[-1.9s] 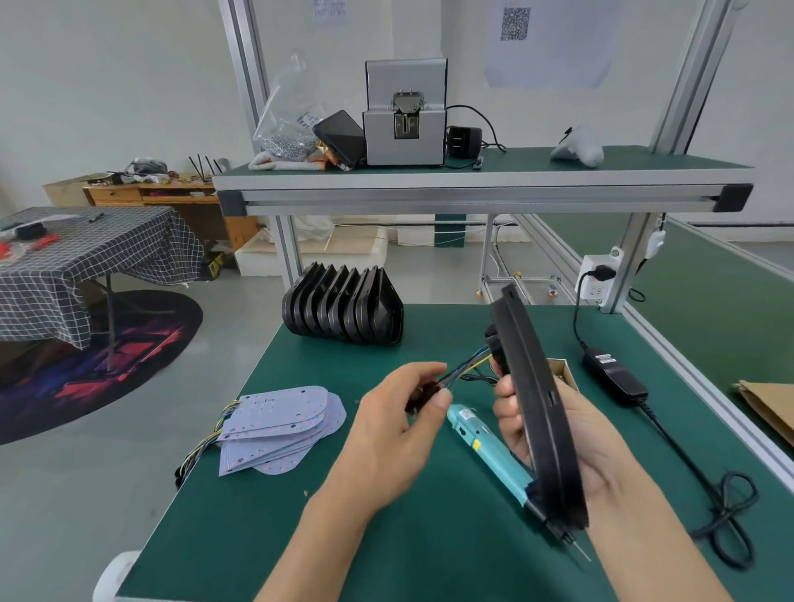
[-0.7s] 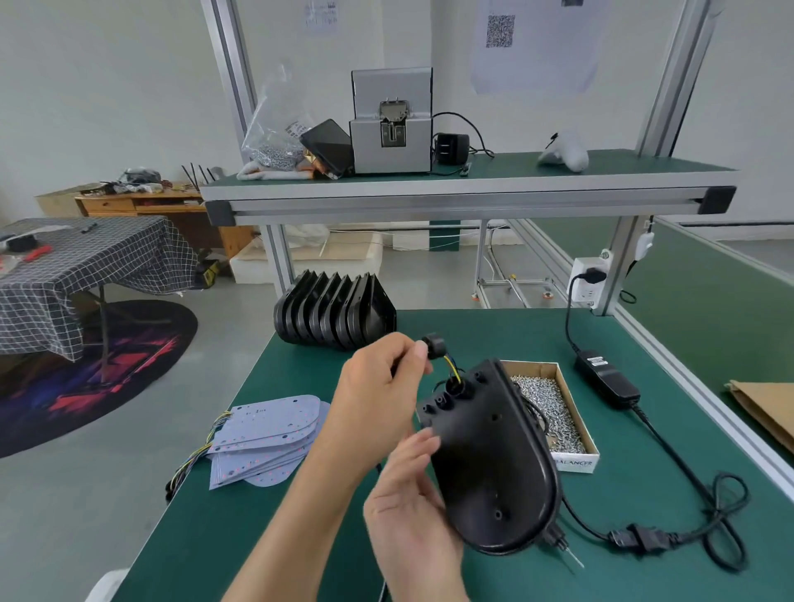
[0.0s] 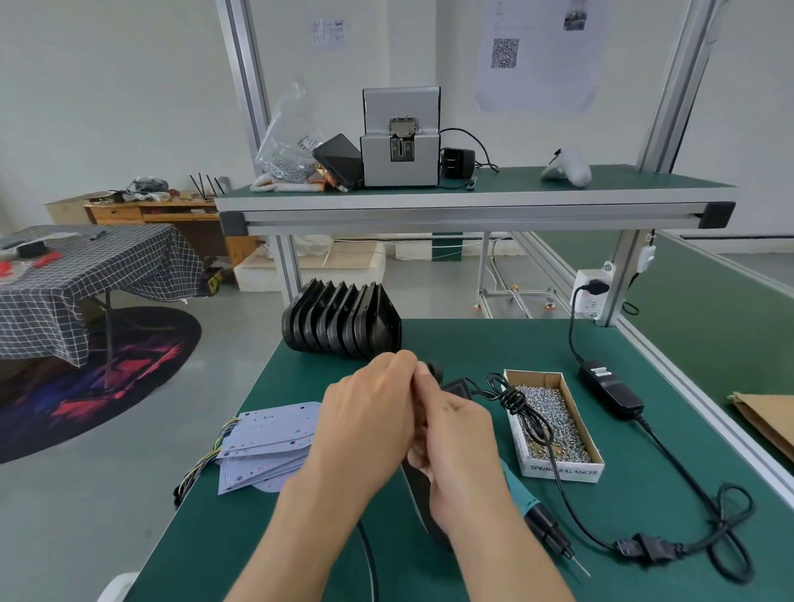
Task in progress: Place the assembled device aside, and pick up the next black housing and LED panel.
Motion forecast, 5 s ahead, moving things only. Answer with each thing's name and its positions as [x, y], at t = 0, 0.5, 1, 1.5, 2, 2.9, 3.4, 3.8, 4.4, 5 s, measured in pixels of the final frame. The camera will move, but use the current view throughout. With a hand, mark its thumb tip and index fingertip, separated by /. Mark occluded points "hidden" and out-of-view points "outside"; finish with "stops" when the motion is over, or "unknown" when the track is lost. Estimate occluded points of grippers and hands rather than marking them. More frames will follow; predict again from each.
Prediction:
black housing with LED panel and cable: [434, 453] [428, 374] [427, 374] [410, 374] [414, 405] [409, 402] [407, 403] [404, 406] [421, 403] [437, 415]
left hand: [408, 372]/[402, 396] [406, 380]/[405, 401] [398, 389]/[399, 405] [396, 404]/[392, 426] [396, 445]/[399, 466] [403, 481]/[408, 485] [413, 477]/[417, 478] [412, 479]/[416, 487] [400, 413]/[389, 431] [416, 401]/[418, 413]
right hand: [413, 365]/[416, 418] [414, 368]/[427, 394] [408, 365]/[420, 397] [412, 369]/[414, 399] [415, 390]/[406, 413] [418, 384]/[402, 403] [413, 404]/[400, 412] [413, 405]/[398, 413] [419, 404]/[396, 417] [486, 419]/[486, 396]

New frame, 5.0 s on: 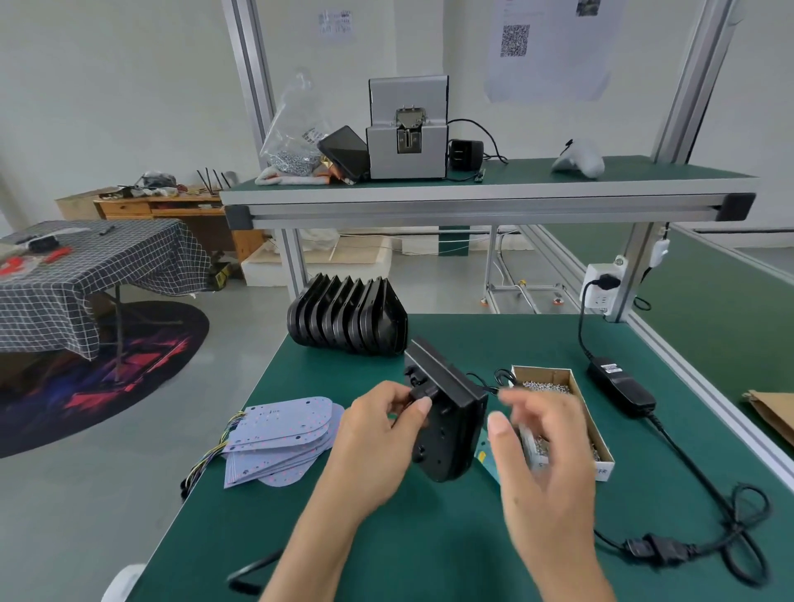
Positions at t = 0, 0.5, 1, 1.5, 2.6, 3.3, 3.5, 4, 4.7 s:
black housing with LED panel and cable: [444, 412] [489, 445] [492, 455] [487, 454] [474, 446] [474, 457] stops
left hand: [422, 398]/[424, 410] [451, 412]/[452, 397] [455, 416]/[454, 394] [450, 400]/[457, 390] [443, 412]/[433, 398] [434, 406]/[422, 460] [442, 403]/[419, 459] [449, 399]/[426, 458] [461, 411]/[449, 462]
right hand: [495, 417]/[495, 393] [477, 422]/[472, 339] [506, 418]/[480, 346] [485, 411]/[488, 346] [444, 452]/[456, 345] [459, 441]/[453, 357] [465, 450]/[454, 355] [455, 452]/[458, 359] [462, 461]/[468, 363]

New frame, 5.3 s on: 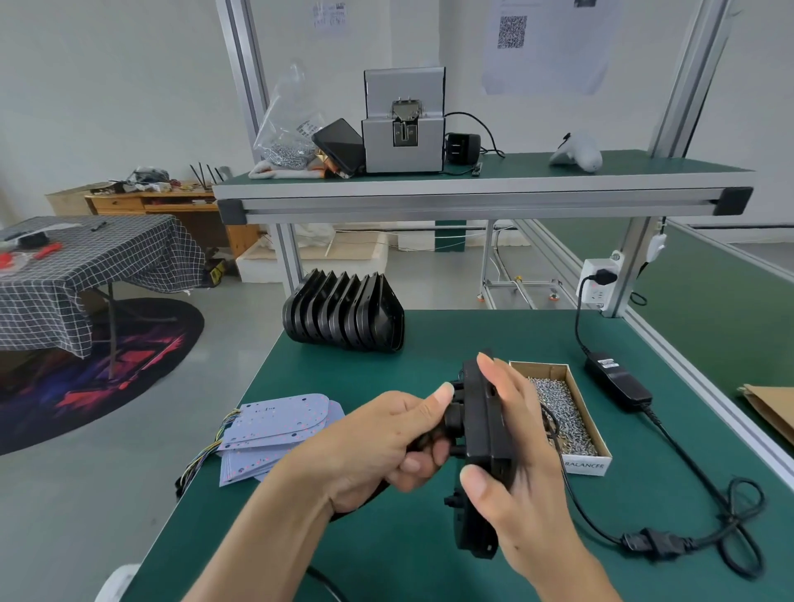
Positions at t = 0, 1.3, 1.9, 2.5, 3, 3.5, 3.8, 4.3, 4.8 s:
black housing with LED panel and cable: [479, 454] [436, 391] [424, 393] [429, 394] [435, 374] [453, 438] [459, 453] [456, 452] [442, 427]
left hand: [456, 385]/[435, 457] [428, 428]/[439, 470] [434, 428]/[439, 438] [445, 427]/[446, 443] [422, 401]/[446, 438] [412, 395]/[395, 438] [419, 385]/[438, 432] [420, 396]/[413, 459] [410, 378]/[388, 446]
right hand: [448, 461]/[470, 363] [432, 398]/[422, 451] [439, 393]/[410, 417] [443, 380]/[422, 412] [447, 370]/[416, 413] [454, 408]/[424, 380] [448, 414]/[444, 356] [427, 458]/[440, 357] [403, 468]/[435, 352]

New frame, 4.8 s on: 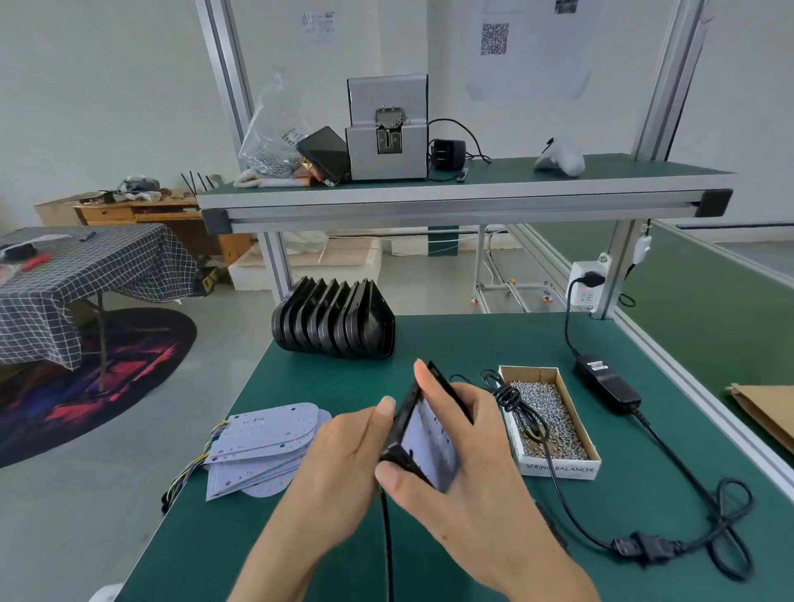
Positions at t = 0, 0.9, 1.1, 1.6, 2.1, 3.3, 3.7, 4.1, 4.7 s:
black housing with LED panel and cable: [424, 437] [423, 483] [420, 482] [448, 443] [436, 399] [379, 223] [405, 318] [405, 413] [392, 427]
teal electric screwdriver: [548, 533] [548, 533] [548, 533] [548, 533] [548, 533] [548, 533] [548, 533] [548, 533] [472, 449]
left hand: [392, 388]/[372, 457] [398, 404]/[408, 413] [391, 401]/[403, 400] [414, 436]/[406, 418] [429, 418]/[422, 390] [376, 243]/[369, 222] [393, 332]/[390, 313] [398, 425]/[397, 415] [386, 444]/[383, 432]
right hand: [384, 481]/[416, 360] [450, 427]/[443, 412] [449, 425]/[439, 417] [477, 397]/[473, 394] [461, 376]/[455, 359] [367, 571]/outside [439, 382]/[420, 390] [451, 451]/[434, 457] [465, 464]/[483, 466]

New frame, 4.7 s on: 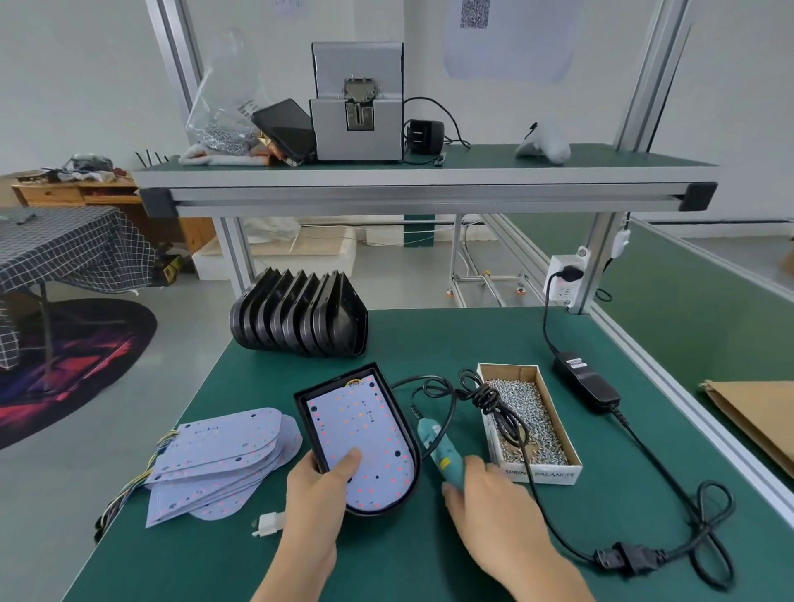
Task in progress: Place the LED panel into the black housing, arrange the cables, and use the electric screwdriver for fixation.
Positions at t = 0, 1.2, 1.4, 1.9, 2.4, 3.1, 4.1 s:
black housing with LED panel and cable: [361, 441] [369, 456] [390, 457] [419, 470] [417, 461] stops
teal electric screwdriver: [452, 469] [589, 476] [621, 459] [615, 455] [677, 447] [680, 432] [645, 395]
left hand: [356, 454]/[352, 441] [359, 463]/[360, 459] [376, 466]/[378, 461] [403, 472]/[387, 475] [406, 420]/[368, 388] [533, 431]/[539, 433] [467, 431]/[471, 438]
right hand: [442, 475]/[461, 475] [550, 476]/[557, 472] [582, 457]/[584, 462] [593, 429]/[566, 400] [650, 430]/[608, 399] [649, 420]/[601, 395] [643, 358]/[616, 347]

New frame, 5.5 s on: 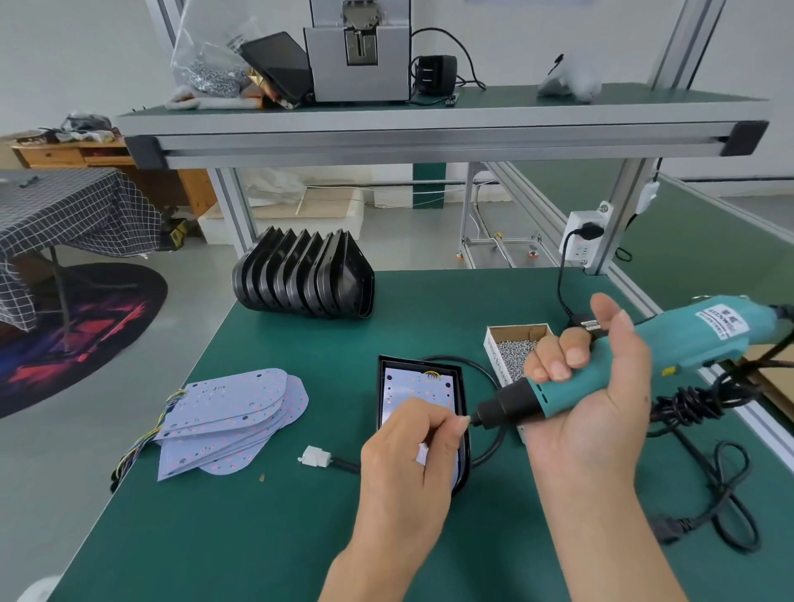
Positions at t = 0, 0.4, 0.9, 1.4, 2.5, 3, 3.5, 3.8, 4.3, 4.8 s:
black housing with LED panel and cable: [422, 416] [422, 416] [422, 429] [422, 429] [417, 428] [417, 428] [420, 431] [421, 430] [427, 435] [431, 418]
teal electric screwdriver: [627, 362] [588, 382] [557, 391] [536, 396] [507, 401] [504, 397] [613, 406] [627, 426] [643, 436] [685, 452]
small silver screw: [469, 422] [445, 446] [434, 460] [421, 469] [414, 471] [414, 470] hidden hidden hidden hidden
left hand: [454, 417]/[454, 436] [390, 406]/[363, 397] [415, 437]/[393, 437] [414, 435]/[388, 437] [413, 435]/[386, 438] [413, 434]/[386, 439] [420, 421]/[396, 436] [406, 380]/[381, 396] [409, 382]/[379, 398] [545, 378]/[548, 378]
right hand: [601, 315]/[588, 306] [566, 351]/[545, 363] [528, 364]/[518, 368] [503, 372]/[495, 376] [456, 385]/[460, 392] [453, 382]/[457, 387] [577, 376]/[567, 381] [587, 394]/[580, 400] [605, 404]/[596, 406] [644, 417]/[627, 416]

